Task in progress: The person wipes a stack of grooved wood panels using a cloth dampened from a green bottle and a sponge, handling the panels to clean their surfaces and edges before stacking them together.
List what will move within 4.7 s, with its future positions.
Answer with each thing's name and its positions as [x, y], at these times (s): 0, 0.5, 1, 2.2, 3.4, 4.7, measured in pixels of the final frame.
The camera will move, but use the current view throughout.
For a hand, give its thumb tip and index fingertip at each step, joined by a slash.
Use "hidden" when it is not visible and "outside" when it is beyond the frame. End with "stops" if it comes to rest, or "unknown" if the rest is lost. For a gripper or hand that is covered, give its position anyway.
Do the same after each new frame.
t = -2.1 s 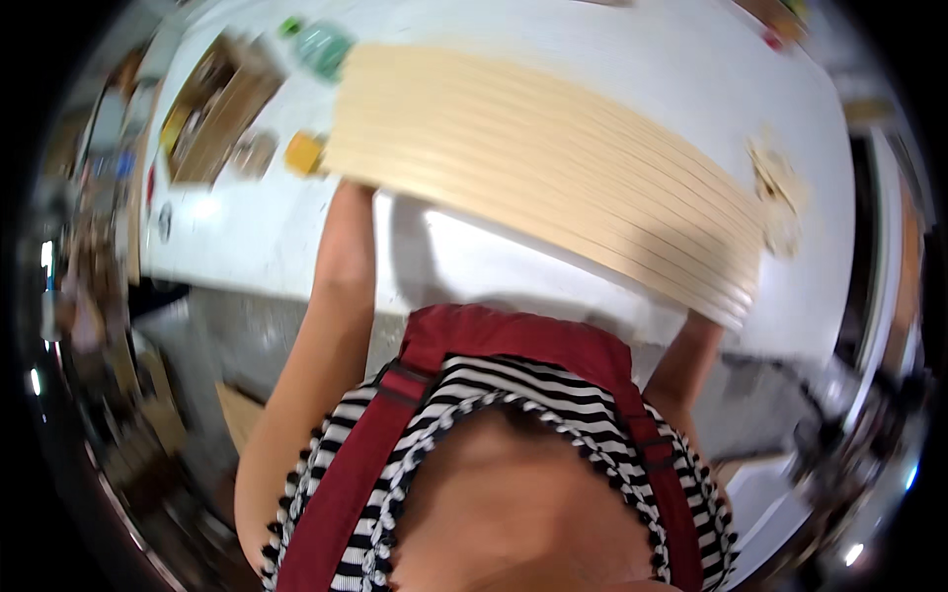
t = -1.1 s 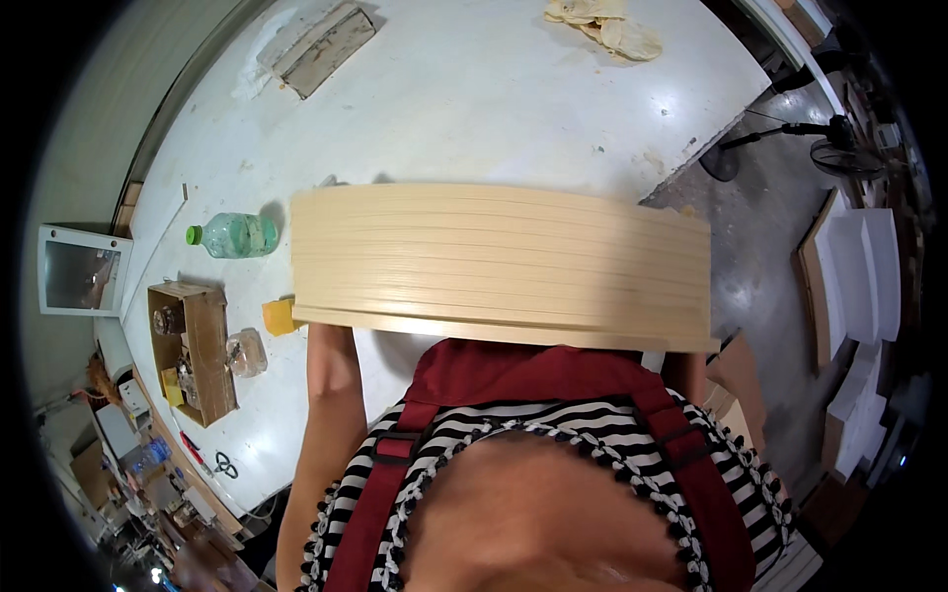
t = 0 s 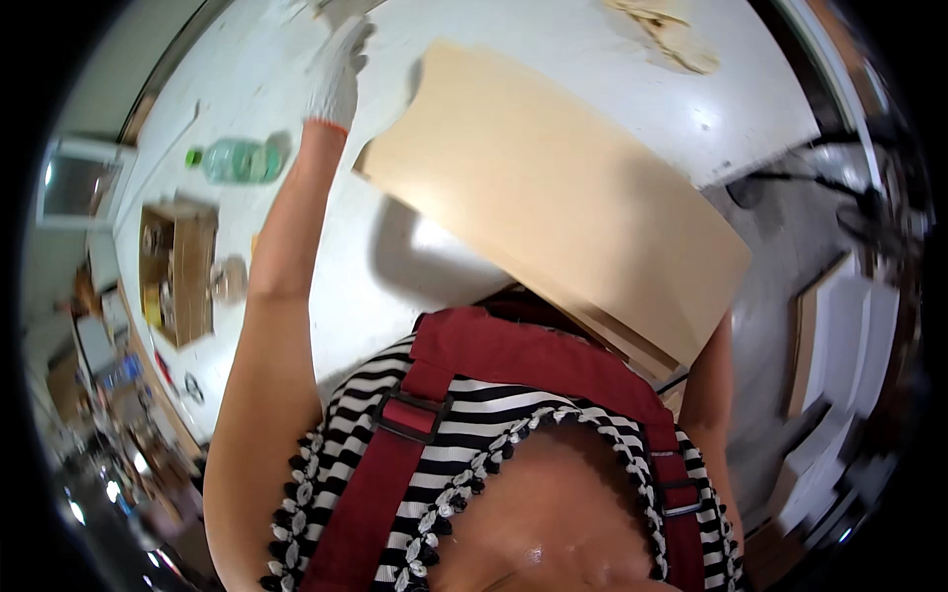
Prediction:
stack of light wood panels: hidden [577, 192] [609, 185] [606, 170] [579, 157] [615, 183]
left hand: [352, 29]/[366, 22] [519, 223]/[536, 209] [547, 192]/[553, 183] [608, 252]/[582, 233] [536, 70]/[545, 79] [513, 213]/[544, 205]

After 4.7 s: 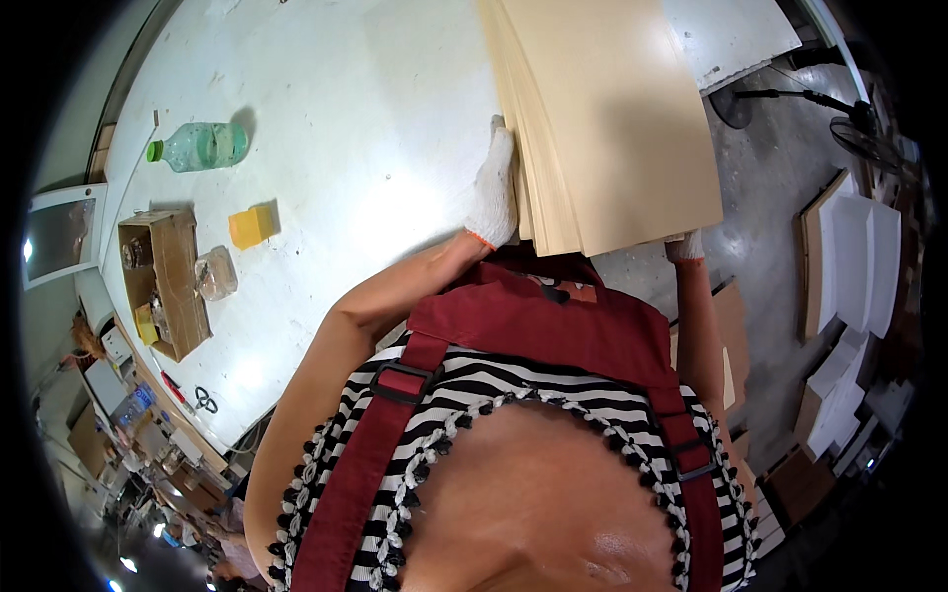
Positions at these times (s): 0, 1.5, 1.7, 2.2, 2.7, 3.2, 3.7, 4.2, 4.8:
stack of light wood panels: [600, 89] [575, 59] [567, 64] [561, 59] [567, 53] [576, 74] [573, 105] [566, 100] [592, 111]
left hand: [498, 125]/[530, 118] outside outside outside [513, 111]/[510, 106] [509, 129]/[517, 129] [479, 135]/[517, 136] [487, 141]/[515, 138] [551, 254]/[488, 140]
right hand: [682, 195]/[667, 184] [643, 111]/[623, 100] [642, 86]/[617, 81] outside [662, 120]/[628, 119] [677, 168]/[633, 164] [681, 163]/[627, 151] [679, 180]/[634, 161] [658, 238]/[673, 200]

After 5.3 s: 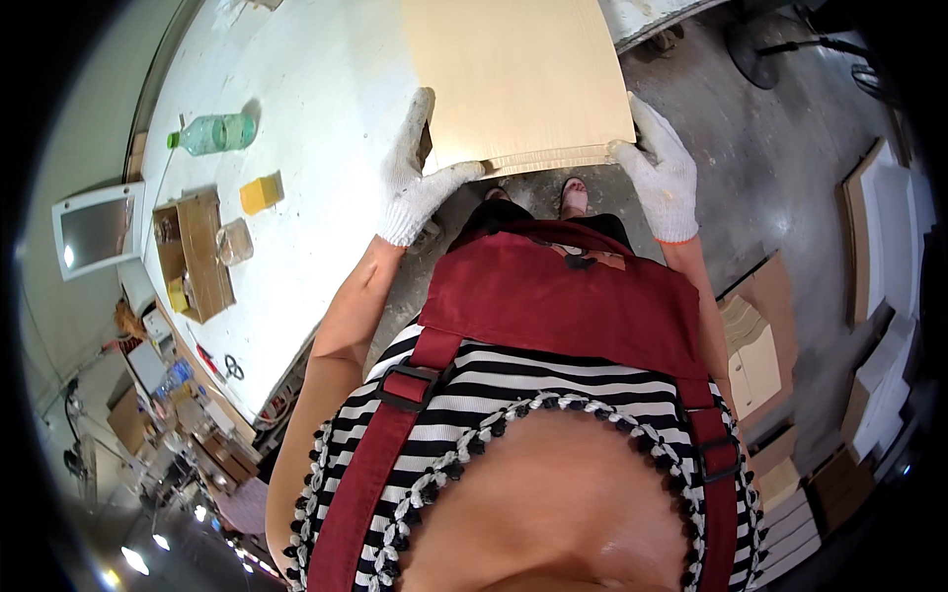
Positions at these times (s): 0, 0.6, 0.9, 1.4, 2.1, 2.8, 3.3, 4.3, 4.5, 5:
stack of light wood panels: [511, 37] [512, 50] [510, 49] [513, 47] [513, 55] [513, 56] [511, 53] [510, 49] [511, 52] [516, 46]
left hand: [481, 169]/[420, 99] [469, 161]/[419, 100] [464, 155]/[417, 102] [487, 186]/[420, 109] [474, 169]/[423, 109] [487, 179]/[430, 107] [483, 172]/[427, 106] [484, 176]/[431, 112] [484, 169]/[428, 108] [491, 184]/[437, 107]

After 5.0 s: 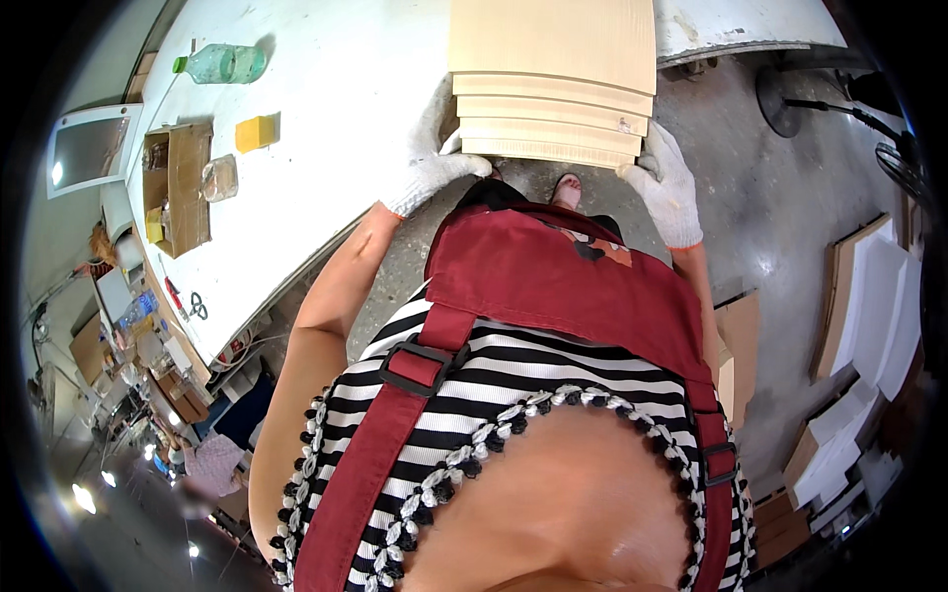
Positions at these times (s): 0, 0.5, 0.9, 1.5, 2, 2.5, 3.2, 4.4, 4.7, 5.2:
stack of light wood panels: [552, 37] [547, 41] [548, 41] [548, 35] [545, 25] [545, 25] [545, 19] [542, 31] [542, 16] [532, 3]
left hand: [493, 169]/[455, 79] [493, 159]/[453, 78] [497, 148]/[458, 77] [496, 141]/[464, 79] [489, 133]/[462, 74] [487, 128]/[457, 67] [478, 110]/[463, 70] [490, 148]/[467, 88] [484, 138]/[465, 92] [450, 129]/[443, 96]
right hand: [621, 169]/[637, 118] [613, 162]/[629, 116] [614, 155]/[627, 114] [618, 149]/[628, 120] [611, 143]/[630, 111] [617, 138]/[630, 121] [634, 107]/[632, 90] [601, 157]/[621, 110] [605, 155]/[628, 126] [631, 112]/[633, 83]

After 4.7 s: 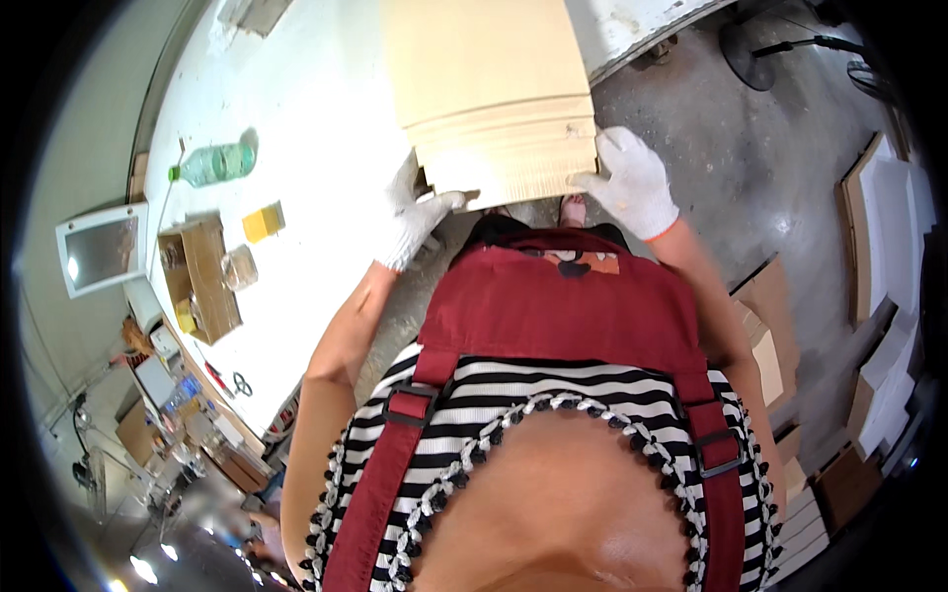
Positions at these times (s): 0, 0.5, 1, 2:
stack of light wood panels: [483, 62] [470, 52] [470, 64] [452, 29]
left hand: [464, 193]/[437, 152] [432, 192]/[419, 160] [442, 191]/[423, 156] [399, 180]/[393, 150]
right hand: [578, 178]/[593, 144] [592, 130]/[586, 99] [574, 123]/[570, 84] [576, 133]/[571, 92]

